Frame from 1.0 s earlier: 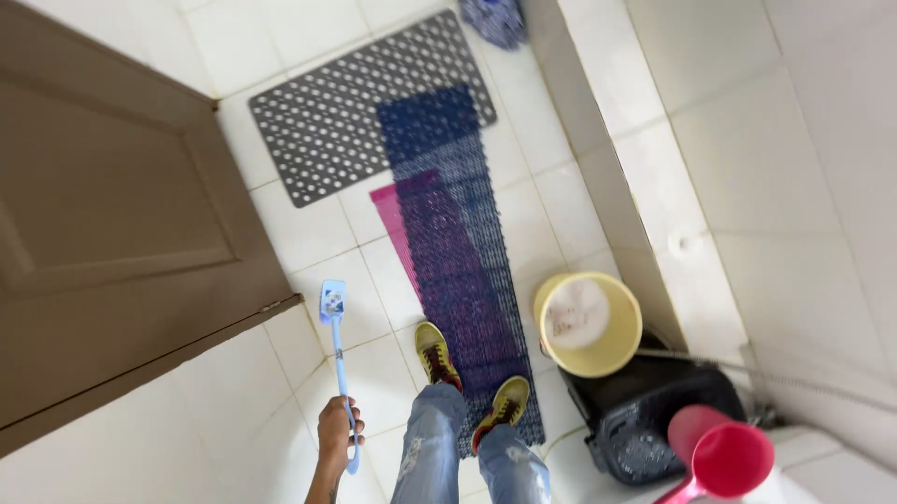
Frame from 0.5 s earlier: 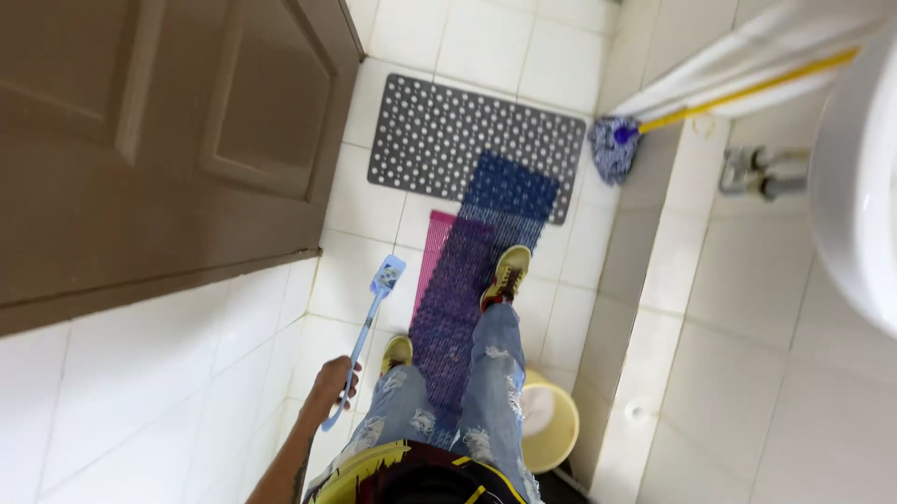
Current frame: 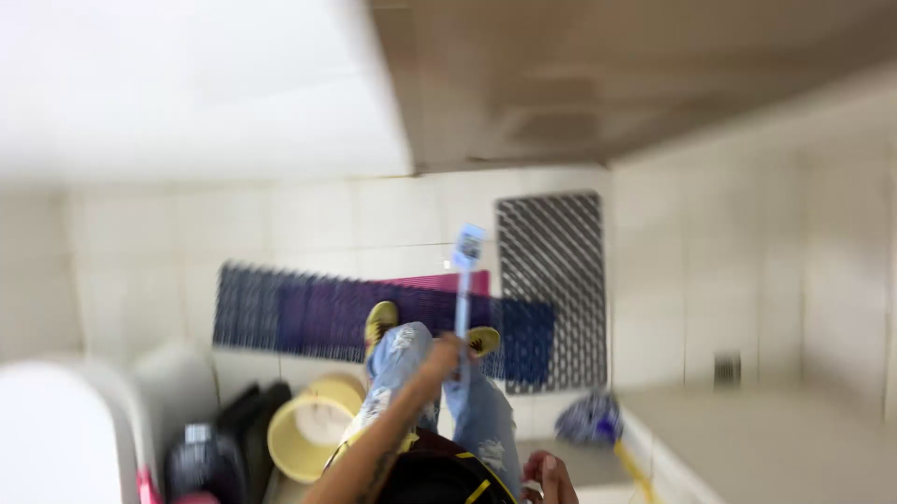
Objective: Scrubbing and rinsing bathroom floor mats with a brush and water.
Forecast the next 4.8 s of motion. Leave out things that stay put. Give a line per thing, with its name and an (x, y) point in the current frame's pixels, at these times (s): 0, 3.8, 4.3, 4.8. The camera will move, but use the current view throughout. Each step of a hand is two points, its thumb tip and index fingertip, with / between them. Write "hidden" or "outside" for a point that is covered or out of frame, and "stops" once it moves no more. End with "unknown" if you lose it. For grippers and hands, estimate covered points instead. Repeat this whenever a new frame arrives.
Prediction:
light blue long-handled scrub brush: (464, 297) (443, 167) (450, 188) (466, 159)

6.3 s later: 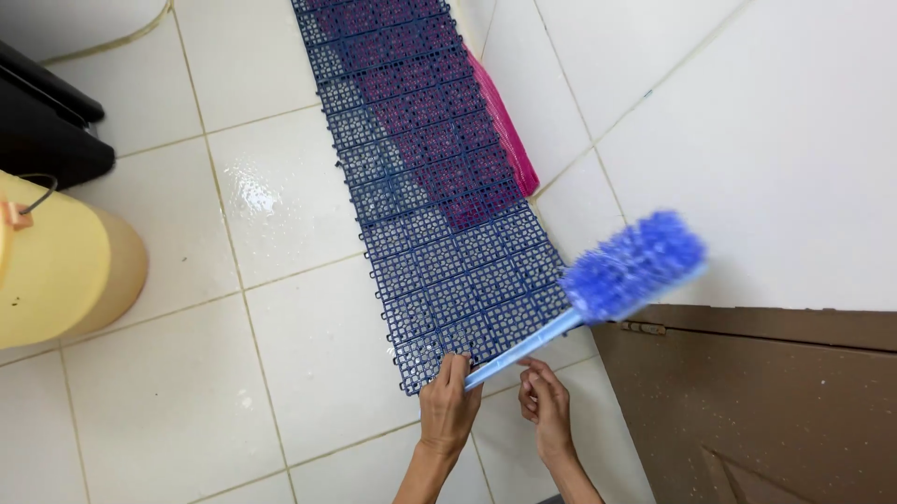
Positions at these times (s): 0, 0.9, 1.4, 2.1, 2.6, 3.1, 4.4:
light blue long-handled scrub brush: (582, 311) outside (546, 233) (392, 232) (443, 233) (418, 230) outside
long navy plastic grid mat: (428, 161) (396, 44) (391, 121) (407, 118) (420, 122) (393, 60) (393, 60)
pink mesh mat: (442, 105) (423, 156) (413, 77) stops
left hand: (478, 370)/(465, 363) (350, 110)/(342, 138) (454, 331)/(451, 328) (416, 323)/(391, 302) (422, 318)/(405, 287) (419, 330)/(407, 314) outside
right hand: (530, 371)/(517, 360) (425, 233)/(424, 224) (506, 365)/(493, 360) (503, 324)/(513, 279) (508, 331)/(524, 288) (516, 332)/(528, 295) unknown

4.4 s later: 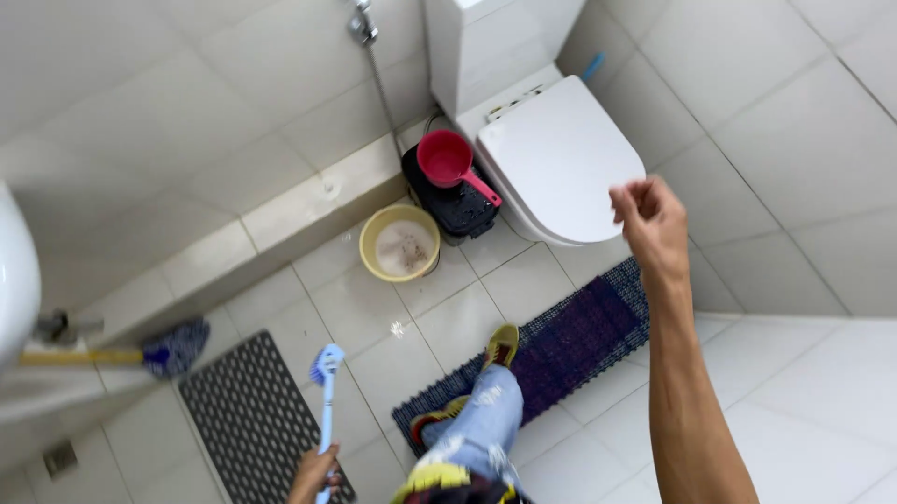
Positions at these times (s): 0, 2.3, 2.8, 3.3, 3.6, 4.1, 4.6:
light blue long-handled scrub brush: (328, 413) outside (486, 443) (462, 429) (465, 417) (465, 404) (465, 381)
chrome bidet sprayer with hose: (362, 14) (531, 354) (571, 294) (531, 323) (536, 311) (510, 287) (509, 289)
left hand: (340, 441)/(337, 456) (654, 410)/(655, 409) (529, 400)/(528, 398) (497, 407)/(499, 407) (497, 398)/(496, 404) (503, 392)/(503, 401) (503, 377)/(505, 386)
right hand: (604, 197)/(609, 205) (559, 336)/(540, 335) (587, 272)/(571, 273) (541, 308)/(527, 310) (546, 300)/(532, 298) (516, 292)/(513, 279) (515, 296)/(512, 283)

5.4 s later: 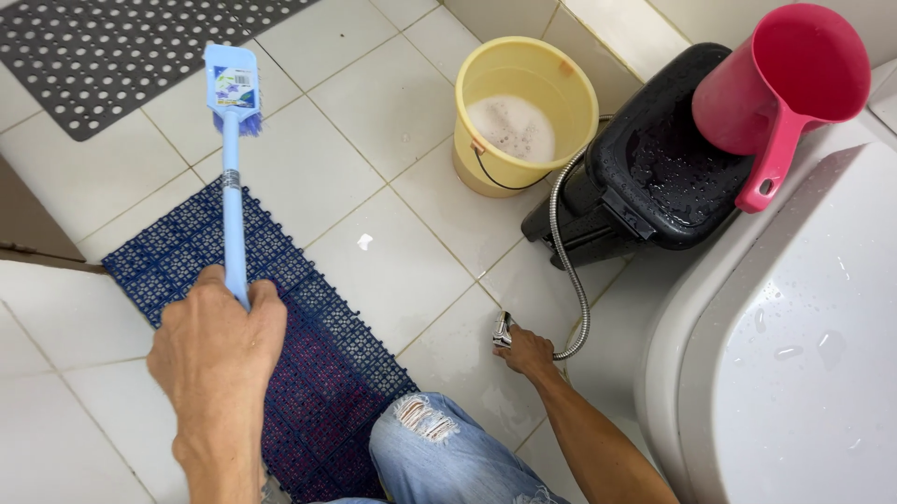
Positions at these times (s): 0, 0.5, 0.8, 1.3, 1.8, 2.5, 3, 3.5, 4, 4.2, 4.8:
light blue long-handled scrub brush: (231, 176) (235, 186) (246, 187) (243, 196) (273, 216) (229, 275) (233, 293) (195, 306) (187, 314) (189, 314) (196, 314)
chrome bidet sprayer with hose: (503, 330) (478, 292) (550, 309) (530, 263) (451, 241) (403, 254) (396, 199) (368, 261) (354, 246) (336, 267) (306, 271)
left hand: (259, 286)/(237, 298) (262, 299)/(239, 303) (268, 297)/(243, 303) (266, 299)/(242, 302) (289, 292)/(269, 304) (253, 328)/(242, 332) (252, 340)/(246, 338) (233, 343)/(224, 346) (225, 350)/(219, 354) (226, 348)/(220, 352) (233, 348)/(227, 353)
right hand: (495, 352)/(516, 343) (460, 309)/(479, 313) (519, 308)/(518, 316) (516, 270)/(504, 287) (450, 252)/(450, 266) (389, 276)/(414, 262) (393, 227)/(408, 219) (380, 284)/(376, 256) (361, 276)/(363, 246) (351, 291)/(347, 256) (335, 300)/(316, 261)

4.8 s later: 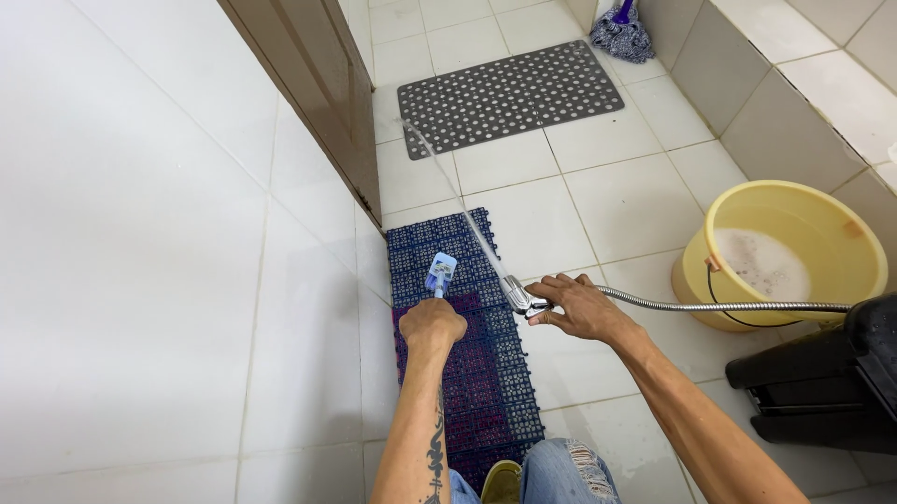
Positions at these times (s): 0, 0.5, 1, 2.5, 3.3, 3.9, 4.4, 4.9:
light blue long-handled scrub brush: (439, 288) (440, 289) (448, 287) (455, 292) (461, 292) (459, 292) (458, 287) (464, 284)
chrome bidet sprayer with hose: (520, 295) (537, 273) (537, 271) (585, 229) (567, 251) (565, 241) (565, 245) (563, 252)
left hand: (447, 322)/(440, 324) (446, 325)/(440, 325) (451, 324)/(445, 322) (454, 328)/(447, 328) (459, 327)/(453, 326) (456, 329)/(453, 328) (471, 323)/(462, 322) (477, 317)/(469, 317)
right hand: (531, 326)/(528, 293) (537, 298)/(548, 274) (544, 302)/(545, 271) (582, 257)/(591, 232) (581, 287)/(572, 249) (577, 277)/(572, 236) stops

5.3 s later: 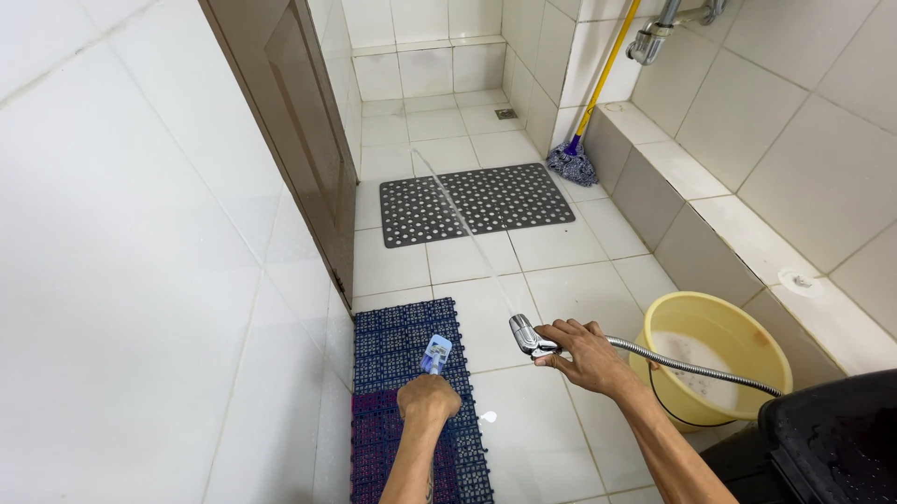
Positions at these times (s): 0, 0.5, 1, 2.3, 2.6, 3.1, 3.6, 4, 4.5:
chrome bidet sprayer with hose: (528, 336) (536, 327) (534, 323) (537, 319) (537, 317) (540, 316) (539, 319) (544, 316) (549, 312)
right hand: (536, 363)/(537, 337) (541, 352)/(547, 327) (539, 351)/(543, 323) (543, 349)/(543, 318) (543, 347)/(544, 316) (544, 346)/(547, 318) (542, 348)/(547, 321) (547, 344)/(553, 319) (551, 340)/(558, 314)

